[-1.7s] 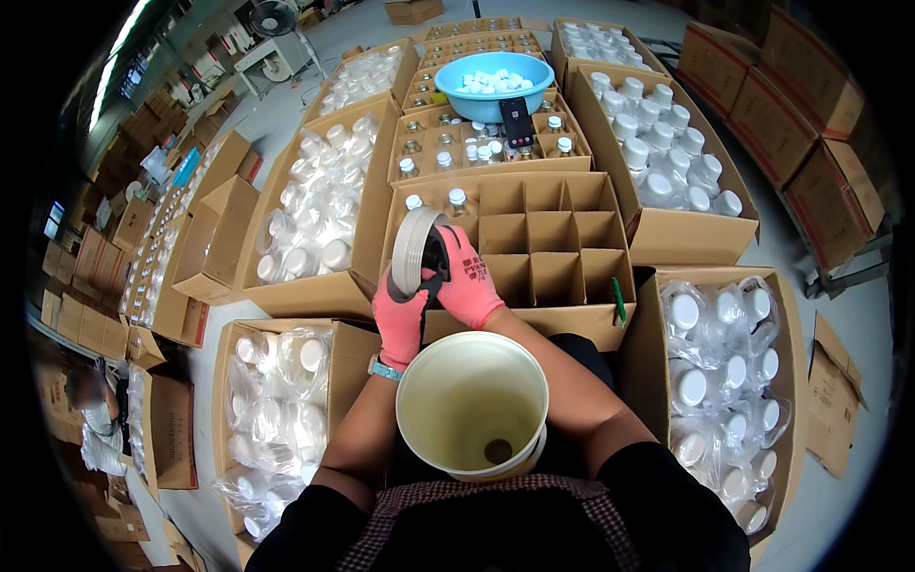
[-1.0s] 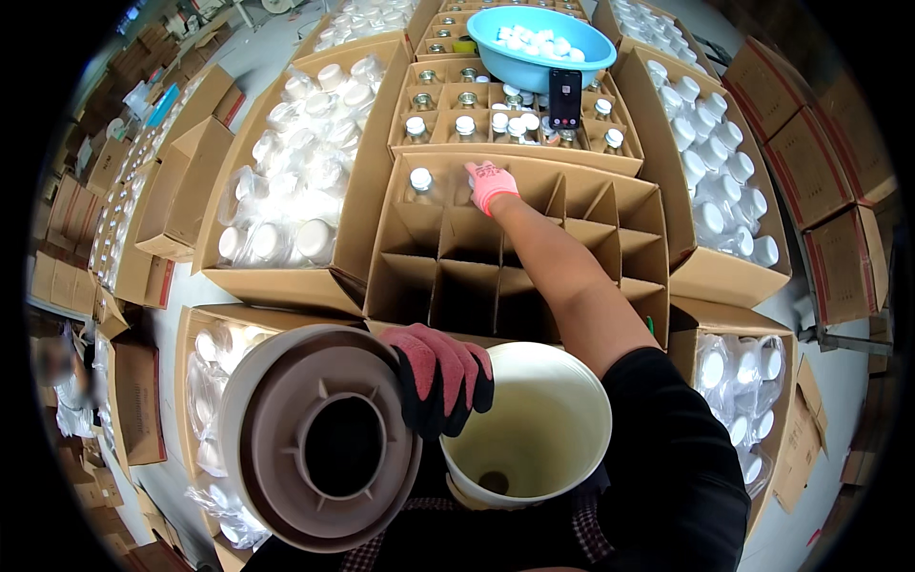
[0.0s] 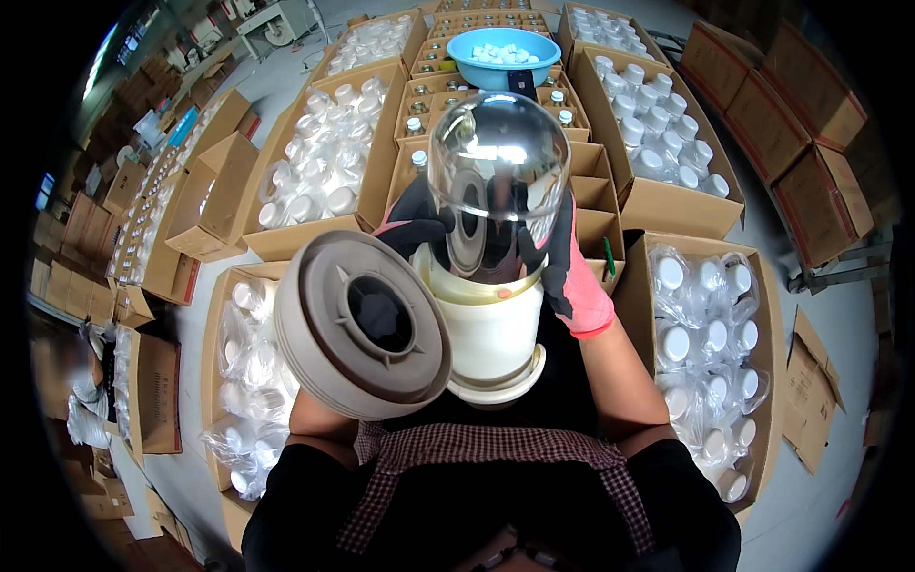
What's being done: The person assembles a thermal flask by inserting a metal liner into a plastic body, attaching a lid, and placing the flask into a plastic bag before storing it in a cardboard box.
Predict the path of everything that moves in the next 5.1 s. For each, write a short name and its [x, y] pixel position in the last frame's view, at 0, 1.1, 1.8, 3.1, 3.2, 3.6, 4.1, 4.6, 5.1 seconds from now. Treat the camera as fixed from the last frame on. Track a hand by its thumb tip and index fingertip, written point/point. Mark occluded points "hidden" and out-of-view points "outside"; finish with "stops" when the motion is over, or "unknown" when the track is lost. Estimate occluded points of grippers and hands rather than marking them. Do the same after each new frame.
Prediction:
white plastic flask body: [486, 326] [489, 322] [503, 332] [465, 414] [538, 343] [518, 377] [541, 372] [554, 357] [530, 378]
grey round screw lid: [365, 323] [462, 191] [496, 241] [466, 414] [584, 254] [564, 314] [601, 321] [616, 301] [589, 325]
shiny metal liner: [496, 186] [486, 275] hidden hidden hidden hidden hidden hidden hidden
left hand: [379, 245]/[405, 227] [428, 230]/[404, 157] [503, 309]/[500, 249] [447, 306]/[456, 281] [488, 355]/[478, 303] [488, 369]/[503, 320] [506, 386]/[516, 321] [527, 406]/[525, 343] [500, 376]/[514, 333]
right hand: [539, 239]/[543, 162] [543, 181]/[499, 136] [552, 201]/[510, 223] [491, 467]/[406, 385] [537, 279]/[530, 215] [555, 372]/[523, 308] [577, 356]/[570, 274] [572, 296]/[572, 261] [586, 386]/[550, 294]

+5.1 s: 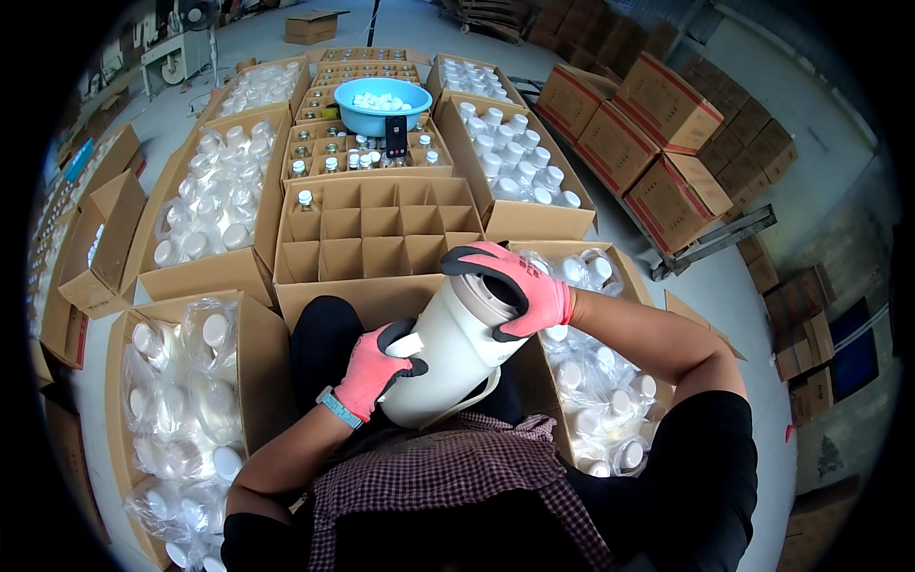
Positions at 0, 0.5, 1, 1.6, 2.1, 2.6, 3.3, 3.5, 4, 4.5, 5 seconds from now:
white plastic flask body: [446, 355] [449, 334] [400, 330] [425, 375] [424, 372] [415, 318] [406, 304] stops
grey round screw lid: [489, 290] [479, 271] [392, 271] [458, 344] [473, 329] [407, 236] stops
shiny metal liner: hidden hidden [395, 264] [467, 338] [474, 321] [406, 231] stops
green hand tool: hidden hidden [488, 278] [477, 239] [500, 336] [522, 167] [479, 264] stops
clear plastic bag: hidden hidden hidden hidden hidden hidden hidden hidden [501, 221] [364, 161] [335, 174]
left hand: [415, 368]/[418, 327] [406, 361]/[400, 317] [368, 360]/[363, 327] [374, 367]/[399, 321] [384, 368]/[409, 323] [398, 338]/[375, 304] [456, 347]/[518, 302] [453, 351]/[512, 310] [369, 248]/[391, 192] [354, 184]/[333, 147] [311, 174]/[315, 167]
right hand: [500, 337]/[455, 265] [486, 252]/[455, 206] [475, 258]/[479, 249] [550, 307]/[522, 307] [518, 338]/[508, 313] [507, 166]/[514, 165] [471, 331]/[478, 333] [473, 374]/[474, 369] [542, 184]/[532, 172] [378, 88]/[353, 111] [378, 127]/[363, 135]

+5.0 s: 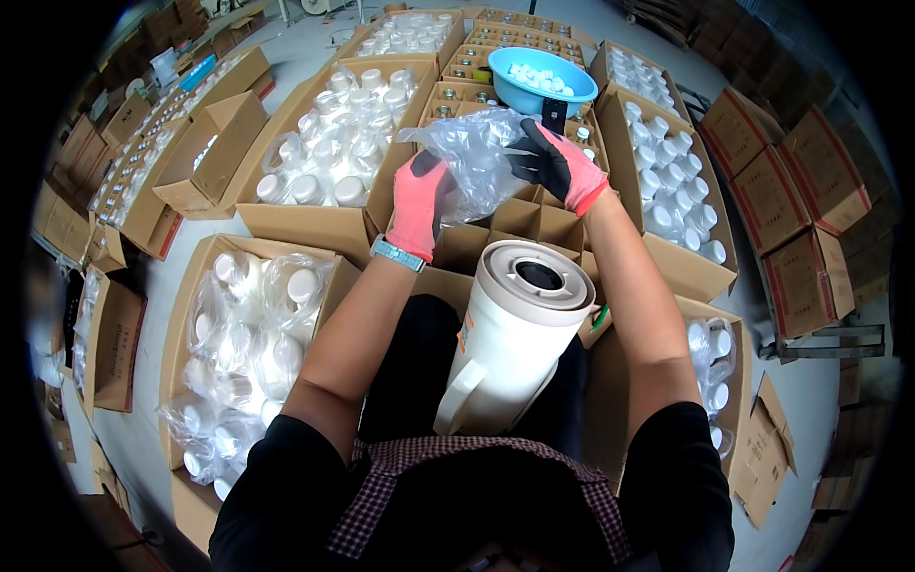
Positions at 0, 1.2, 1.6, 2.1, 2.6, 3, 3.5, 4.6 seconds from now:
clear plastic bag: [472, 164] [428, 195] [467, 196] [491, 198] [489, 214] [513, 228] [537, 262] [500, 327]
left hand: [443, 159]/[450, 150] [389, 243]/[404, 208] [405, 172]/[427, 162] [472, 179]/[478, 165] [451, 227]/[452, 208] [445, 203]/[453, 202] [452, 271]/[447, 259] [408, 465]/[425, 447]
right hand: [534, 123]/[514, 126] [482, 131]/[469, 137] [555, 130]/[540, 126] [513, 171]/[536, 146] [552, 194]/[533, 189] [562, 250]/[561, 225] [596, 281]/[612, 264] [532, 403]/[540, 381]

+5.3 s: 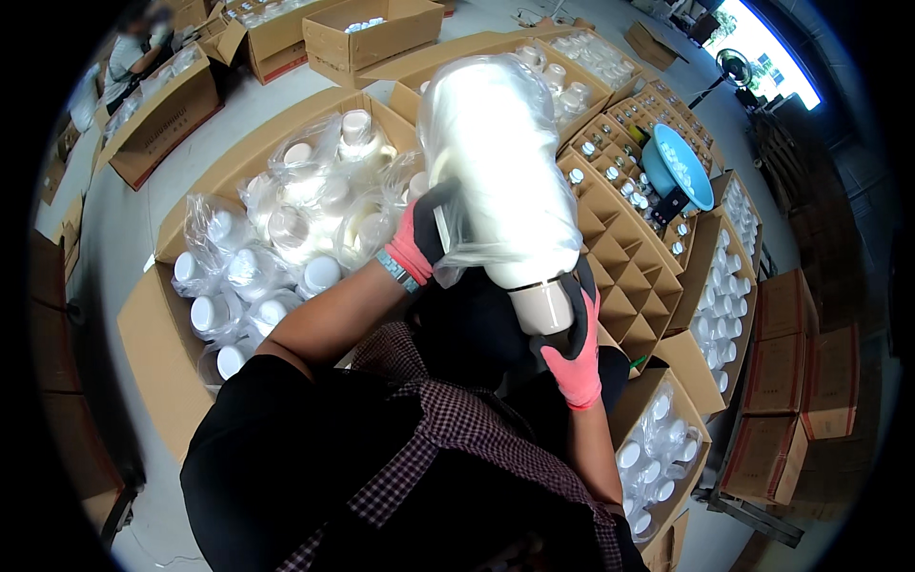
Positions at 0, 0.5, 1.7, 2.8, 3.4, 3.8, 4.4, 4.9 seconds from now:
white plastic flask body: [503, 193] [415, 200] [421, 196] stops
clear plastic bag: [493, 164] [433, 178] [422, 194] stops
white flask wrapped in plastic: [357, 140] [357, 140] [354, 115] [348, 125] [354, 133] stops
left hand: [463, 194]/[483, 187] [400, 177]/[409, 179] [358, 109]/[363, 93] [348, 99]/[345, 97] [326, 181]/[319, 175] [324, 192]/[316, 191] [290, 191]/[272, 156] [278, 180]/[276, 152]
right hand: [535, 344]/[568, 281] [390, 222]/[395, 162] [477, 255]/[483, 239] [479, 261]/[483, 245] [492, 273]/[496, 253] [475, 262]/[479, 240] [484, 275]/[485, 249] [450, 270]/[448, 242]

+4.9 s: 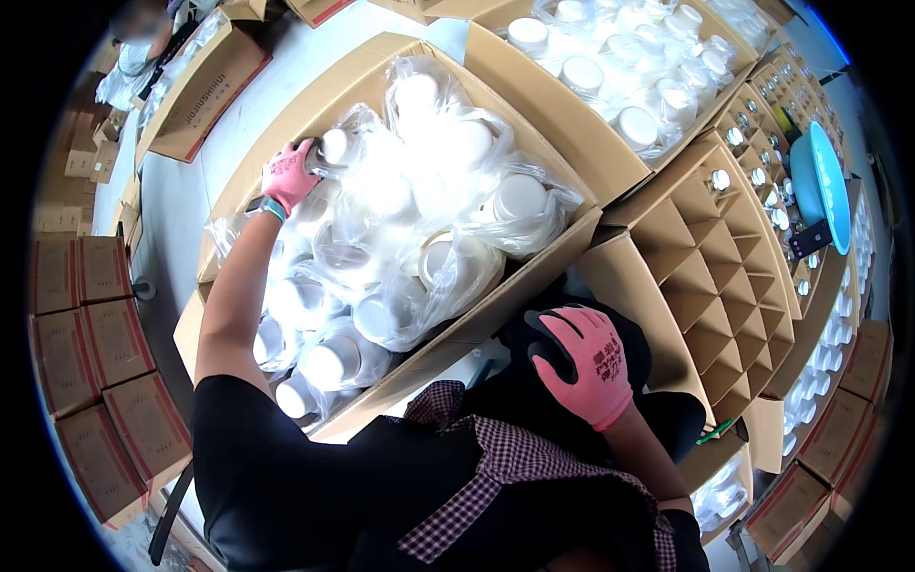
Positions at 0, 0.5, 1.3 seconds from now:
white flask wrapped in plastic: [416, 100] [402, 108] [681, 287]
left hand: [324, 171]/[317, 135] [453, 114]/[455, 102] [515, 96]/outside
right hand: [538, 359]/[541, 319] [548, 350]/[557, 312] [649, 388]/[711, 348]

